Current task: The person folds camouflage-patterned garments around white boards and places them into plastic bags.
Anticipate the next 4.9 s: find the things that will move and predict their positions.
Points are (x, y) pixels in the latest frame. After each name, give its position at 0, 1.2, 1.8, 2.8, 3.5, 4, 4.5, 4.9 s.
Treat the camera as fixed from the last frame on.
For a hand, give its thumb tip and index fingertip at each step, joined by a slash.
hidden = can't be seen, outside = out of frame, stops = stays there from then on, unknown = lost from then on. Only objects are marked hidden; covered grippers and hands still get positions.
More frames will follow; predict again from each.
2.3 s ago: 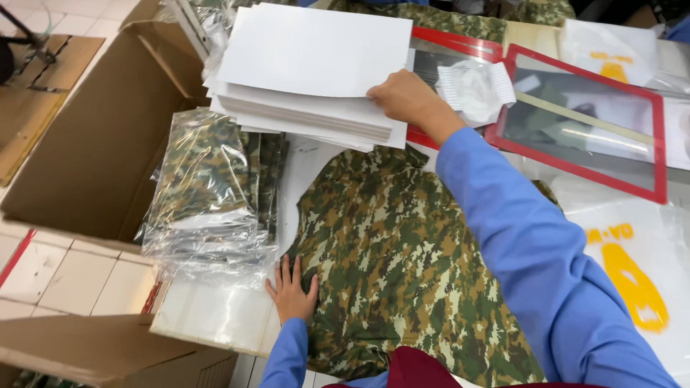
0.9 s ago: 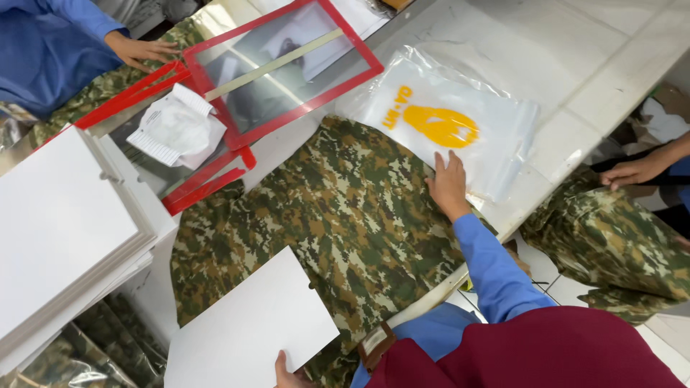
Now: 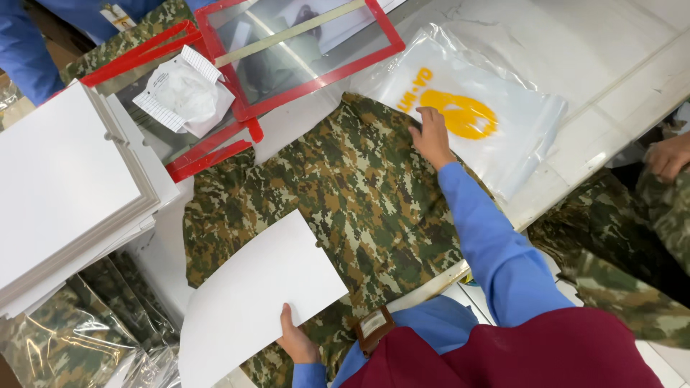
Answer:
camouflage T-shirt: (340, 210) (368, 205) (352, 214) (352, 214) (352, 214) (352, 214) (353, 208) (354, 204)
white cardboard sheet: (259, 296) (285, 289) (286, 290) (250, 296) (242, 299) (250, 258) stops
left hand: (286, 311)/(275, 316) (324, 301)/(309, 293) (363, 294)/(352, 281) (245, 342)/(242, 351) (248, 335)/(238, 345) (260, 375)/outside unknown
right hand: (408, 129)/(415, 109) (484, 228)/(511, 205) (432, 245)/(407, 238) (346, 250)/(347, 239) (328, 261)/(312, 228) (305, 291)/(290, 264) (301, 293)/(289, 264) (322, 265)/(287, 263)

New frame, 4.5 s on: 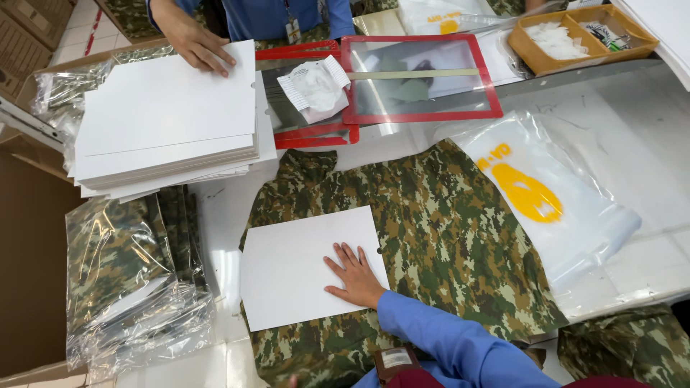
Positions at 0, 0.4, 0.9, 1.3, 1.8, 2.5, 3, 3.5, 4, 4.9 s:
camouflage T-shirt: (398, 241) (399, 239) (403, 237) (392, 229) (389, 229) (407, 249) (405, 250) (417, 261) (398, 266) (397, 268)
right hand: (327, 294)/(325, 265) (353, 278)/(324, 263) (457, 313)/(437, 292) (513, 221)/(503, 208) (476, 218)/(486, 207) (517, 235)/(532, 215) (426, 194)/(403, 170) (533, 223)/(521, 211) (425, 234)/(432, 216) (284, 294)/(281, 295)

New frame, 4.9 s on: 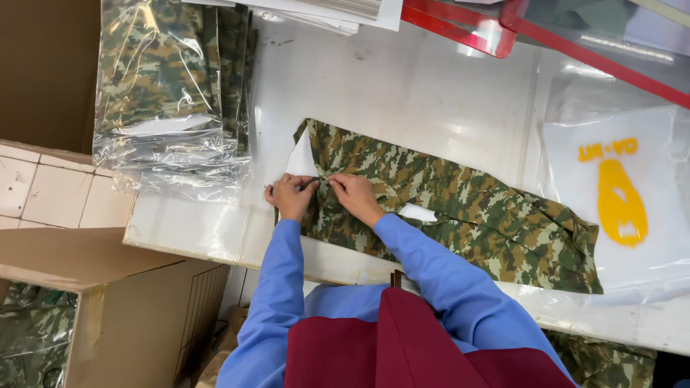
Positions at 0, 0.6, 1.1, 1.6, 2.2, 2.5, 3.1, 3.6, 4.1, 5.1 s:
camouflage T-shirt: (442, 205) (472, 201) (459, 200) (438, 190) (436, 186) (442, 192) (449, 195) (454, 206) (466, 216) (418, 142)
white cardboard sheet: (415, 212) (415, 212) (415, 212) (415, 212) (415, 212) (415, 212) (415, 212) (415, 212) (415, 212) (336, 191)
left hand: (319, 185)/(314, 183) (322, 178)/(311, 181) (319, 181)/(310, 187) (314, 185)/(311, 188) (314, 186)/(307, 188) (313, 186)/(305, 192) (312, 184)/(304, 186) (310, 184)/(304, 186) (305, 186)/(299, 185) (357, 225)/(336, 211)
right hand: (329, 183)/(324, 182) (327, 217)/(323, 212) outside unknown

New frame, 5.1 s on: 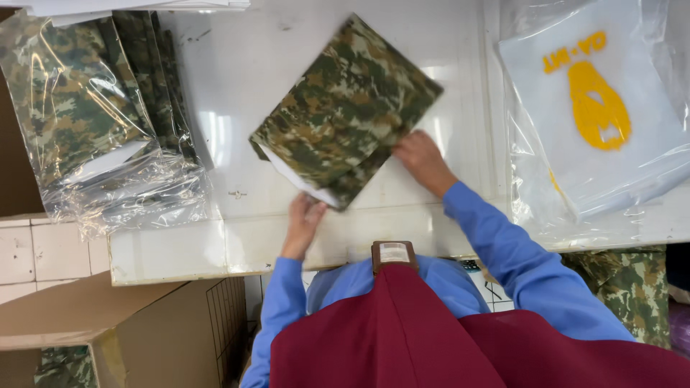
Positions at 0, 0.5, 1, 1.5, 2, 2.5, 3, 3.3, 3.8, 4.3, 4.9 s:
camouflage T-shirt: (345, 111) (367, 69) (368, 83) (369, 88) (371, 82) (376, 112) (386, 112) (375, 118) stops
white cardboard sheet: (296, 178) (368, 153) (374, 169) (376, 171) (383, 169) (389, 196) (392, 197) (386, 211) stops
clear plastic bag with yellow logo: (598, 106) (598, 106) (598, 106) (598, 106) (598, 106) (598, 106) (592, 104) (590, 99) (404, 129) (388, 133) (403, 130)
left hand: (325, 208)/(303, 199) (331, 130)/(321, 133) (328, 167)/(323, 172) (326, 152)/(326, 157) (339, 160)/(335, 164) (346, 191)/(338, 196) (336, 210)/(334, 221) (334, 205)/(329, 202) (380, 205)/(369, 190) (364, 207)/(347, 189) (374, 207)/(344, 179)
right hand: (391, 161)/(390, 160) (407, 130)/(416, 137) (424, 148)/(431, 154) (422, 148)/(429, 153) (420, 151)/(427, 154) (425, 179)/(431, 181) (551, 155)/(557, 161) (579, 126)/(575, 139) (353, 172)/(348, 166) (367, 210)/(367, 213) (384, 192)/(382, 198)

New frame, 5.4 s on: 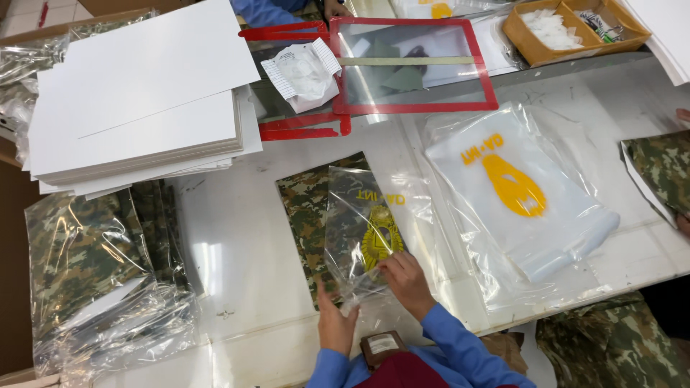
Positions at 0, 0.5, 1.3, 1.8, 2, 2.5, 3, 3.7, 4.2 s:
camouflage T-shirt: (340, 226) (340, 226) (340, 226) (340, 226) (340, 226) (340, 226) (340, 226) (342, 236) (363, 242)
clear plastic bag with yellow logo: (377, 235) (365, 233) (340, 229) (312, 179) (314, 177) (306, 162) (307, 163) (304, 190) (311, 183)
left hand: (359, 308)/(325, 283) (308, 319)/(313, 309) (314, 320)/(312, 310) (269, 231)/(256, 218) (282, 237)/(262, 225) (277, 211)/(255, 197) (275, 208)/(260, 192) (311, 282)/(283, 258) (352, 189)/(353, 181)
right hand: (379, 273)/(381, 276) (407, 269)/(409, 260) (409, 272)/(407, 259) (363, 188)/(360, 173) (361, 193)/(363, 176) (348, 167)/(351, 158) (346, 164)/(354, 152) (372, 196)/(386, 183) (373, 208)/(373, 202)

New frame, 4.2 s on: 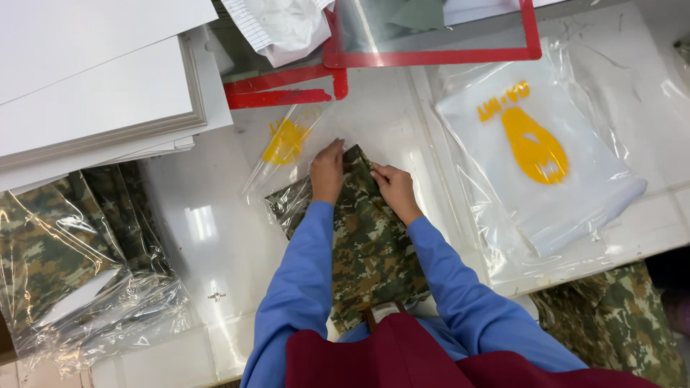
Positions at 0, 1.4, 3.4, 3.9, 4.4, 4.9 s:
camouflage T-shirt: (361, 237) (393, 243) (318, 335) (306, 296) (225, 286) (33, 267)
white cardboard sheet: hidden hidden hidden (340, 382) (270, 375) (78, 347)
clear plastic bag with yellow logo: (296, 151) (389, 230) (330, 262) (308, 288) (234, 274) (42, 267)
left hand: (345, 154)/(346, 144) (319, 323)/(325, 297) (220, 386)/(145, 377) (304, 350)/(279, 356) (221, 363)/(190, 335) (44, 324)/(17, 324)
right hand: (370, 175)/(370, 167) (450, 299)/(448, 299) (453, 199)/(461, 219) (397, 266)/(399, 237) (325, 256)/(320, 250) (128, 230)/(124, 216)

